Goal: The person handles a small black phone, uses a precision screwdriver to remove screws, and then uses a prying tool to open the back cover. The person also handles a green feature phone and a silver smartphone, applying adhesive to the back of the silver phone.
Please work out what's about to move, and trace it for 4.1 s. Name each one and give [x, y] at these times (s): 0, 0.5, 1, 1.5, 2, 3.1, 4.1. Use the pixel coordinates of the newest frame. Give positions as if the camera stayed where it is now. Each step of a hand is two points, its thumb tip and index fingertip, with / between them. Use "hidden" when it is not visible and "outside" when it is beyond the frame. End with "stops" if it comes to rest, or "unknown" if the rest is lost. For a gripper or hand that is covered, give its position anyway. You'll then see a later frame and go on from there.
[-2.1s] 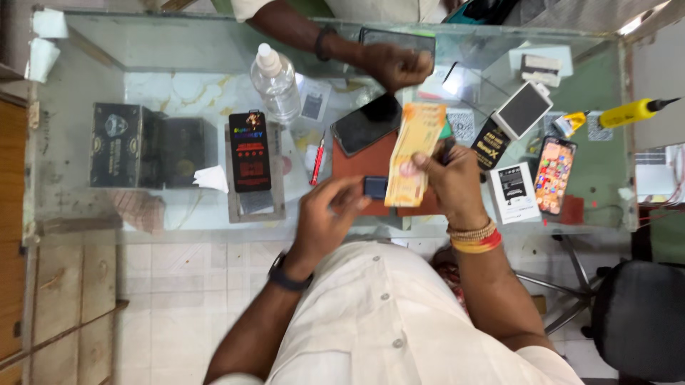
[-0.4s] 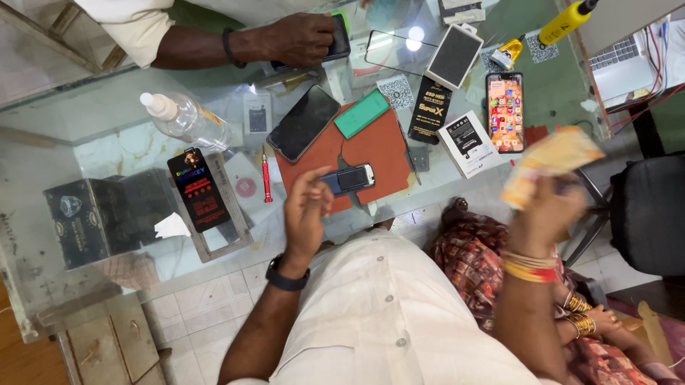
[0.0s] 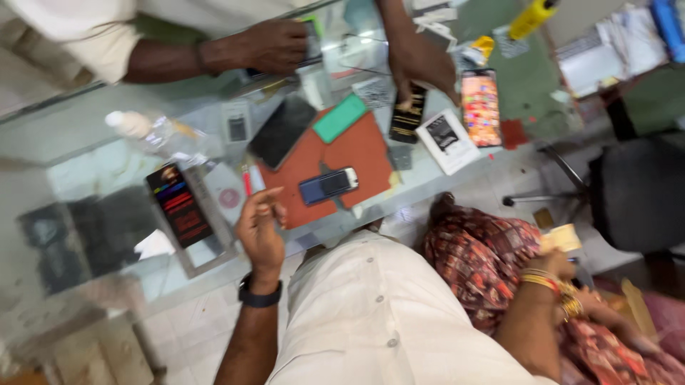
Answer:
orange banknotes: [560, 240] [547, 272] [571, 268] hidden hidden [521, 277] hidden
black and blue precision screwdriver: hidden hidden hidden hidden hidden [541, 201] [504, 122]
left hand: [263, 206]/[279, 192] [275, 214]/[281, 198] [321, 196]/[316, 192] [331, 190]/[327, 190] [237, 169]/[231, 159] [239, 151]/[241, 138] [253, 185]/[265, 157]
right hand: [563, 236]/[563, 238] [553, 273]/[551, 276] [588, 267]/[584, 271] [597, 210]/[595, 215] [564, 217]/[560, 221] [531, 184]/[537, 180] [488, 121]/[498, 112]

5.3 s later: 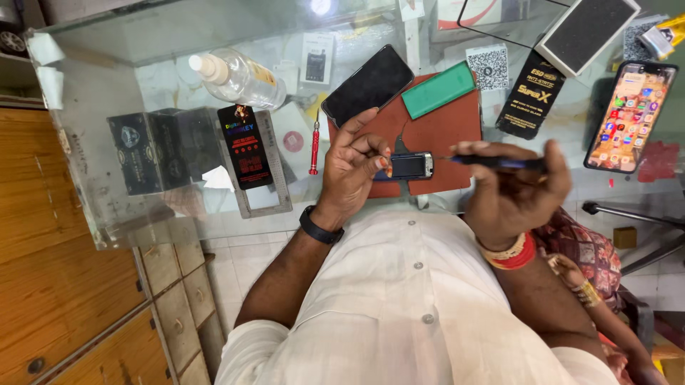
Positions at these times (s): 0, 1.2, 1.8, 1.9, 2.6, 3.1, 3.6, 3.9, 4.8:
black and blue precision screwdriver: [497, 161] [429, 180] [445, 175] [445, 175] [486, 177] [479, 168] [484, 161] [483, 159] [490, 174]
left hand: [385, 158]/[374, 111] [388, 170]/[384, 124] [393, 172]/[390, 126] [394, 172]/[391, 126] [397, 176]/[398, 161] [409, 177]/[418, 165] [413, 176]/[418, 164] [410, 174]/[418, 163] [406, 174]/[419, 159]
right hand: [482, 161]/[554, 145] [420, 183]/[461, 170] [429, 178]/[483, 159] [430, 177]/[484, 157] [475, 172]/[535, 163] [468, 170]/[517, 158] [472, 164]/[525, 151] [470, 163]/[524, 151] [478, 172]/[533, 167]

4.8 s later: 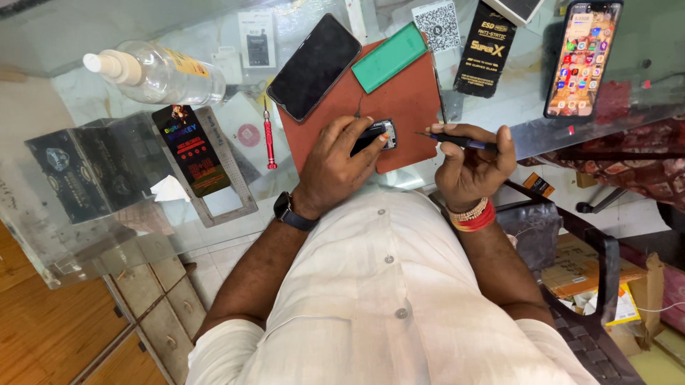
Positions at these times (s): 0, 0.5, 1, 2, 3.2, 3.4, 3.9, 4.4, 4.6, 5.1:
black and blue precision screwdriver: [460, 141] [437, 136] [435, 135] [419, 128] [420, 125] [416, 129] [434, 113] [433, 110] [432, 111] [438, 104]
right hand: [448, 141]/[503, 128] [427, 140]/[470, 125] [423, 139]/[465, 127] [411, 127]/[432, 109] [417, 125]/[440, 108] [415, 127]/[429, 117] [429, 115]/[460, 90] [427, 112]/[459, 84] [426, 112]/[457, 83] [433, 103]/[466, 70]

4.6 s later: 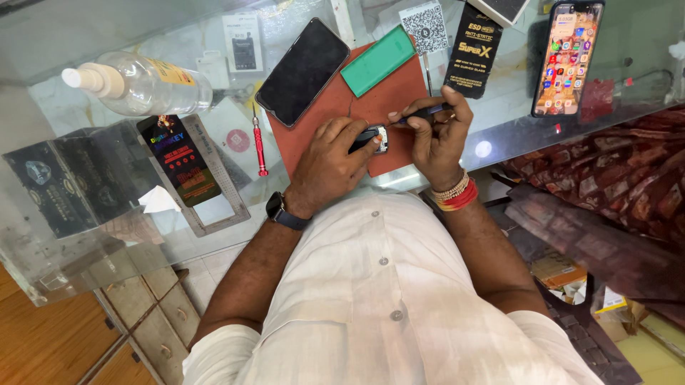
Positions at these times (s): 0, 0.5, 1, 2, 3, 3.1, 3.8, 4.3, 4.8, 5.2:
black and blue precision screwdriver: [421, 113] [426, 106] [419, 107] [423, 122] [403, 131] [397, 133] [389, 138] hidden hidden hidden
right hand: [415, 115]/[445, 86] [421, 105]/[453, 72] [422, 99]/[447, 70] [414, 123]/[449, 98] [403, 130]/[412, 113] [399, 132]/[399, 119] [384, 137]/[382, 116] [387, 140]/[379, 126] [391, 140]/[386, 123] [388, 146]/[382, 130]

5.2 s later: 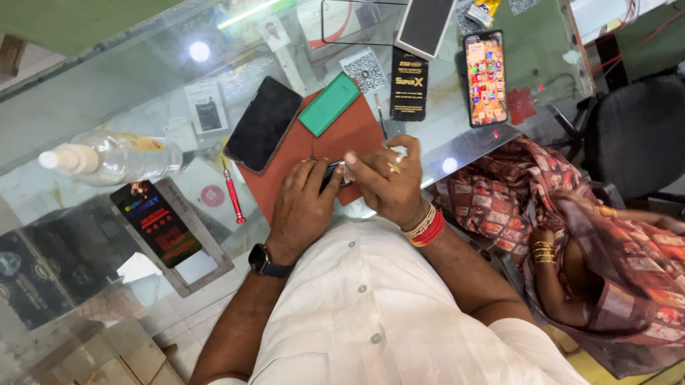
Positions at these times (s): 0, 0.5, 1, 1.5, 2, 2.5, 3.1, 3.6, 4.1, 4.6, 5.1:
small dark blue feature phone with a white end: [331, 176] [328, 171] [329, 169] [328, 171] [313, 178] stops
black and blue precision screwdriver: hidden [418, 133] [412, 128] [411, 127] [415, 146] [397, 153] [394, 171] [392, 172] [391, 171] [389, 177] [393, 177]
left hand: [330, 190]/[338, 168] [330, 185]/[336, 163] [335, 186]/[336, 162] [334, 187]/[335, 162] [339, 172]/[344, 155] [344, 171]/[352, 173] [343, 169]/[351, 171] [343, 170]/[350, 172] [343, 173]/[352, 171] [344, 172]/[353, 171] [335, 170]/[350, 166]
right hand: [354, 173]/[345, 159] [400, 137]/[431, 117] [398, 130]/[432, 107] [400, 130]/[435, 110] [399, 150]/[449, 120] [386, 156]/[431, 116] [377, 174]/[424, 150] [375, 175]/[420, 154] [375, 174]/[420, 148] [372, 178]/[413, 156] [378, 178]/[423, 157]

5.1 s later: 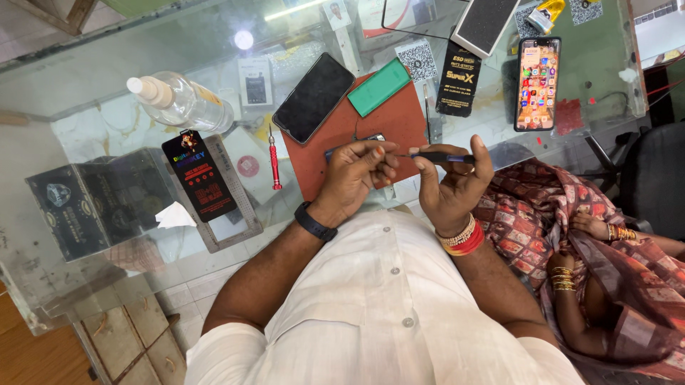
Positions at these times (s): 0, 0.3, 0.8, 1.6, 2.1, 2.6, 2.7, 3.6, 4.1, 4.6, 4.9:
small dark blue feature phone with a white end: [355, 150] [362, 151] [367, 150] [366, 149] [365, 150] [366, 147] [367, 147] [365, 150] [366, 153] [374, 155] [374, 148]
black and blue precision screwdriver: [439, 157] [443, 160] [429, 155] [424, 153] [403, 155] [410, 153] [405, 150] [408, 157] [461, 144] [491, 127] [473, 134]
left hand: [378, 148]/[393, 146] [366, 154]/[364, 146] [370, 165]/[379, 155] [373, 164]/[378, 156] [373, 163]/[378, 154] [369, 164]/[379, 150] [370, 163]/[380, 149] [372, 165]/[378, 154] [366, 171]/[369, 140] [375, 174]/[365, 135] [373, 163]/[377, 140]
right hand: [421, 158]/[474, 138] [426, 160]/[474, 141] [416, 157]/[457, 136] [410, 157]/[448, 134] [409, 158]/[408, 141] [408, 156]/[414, 132] [413, 154]/[411, 134] [404, 158]/[411, 138] [452, 144]/[488, 122] [486, 125]/[517, 112] [469, 136]/[501, 113]

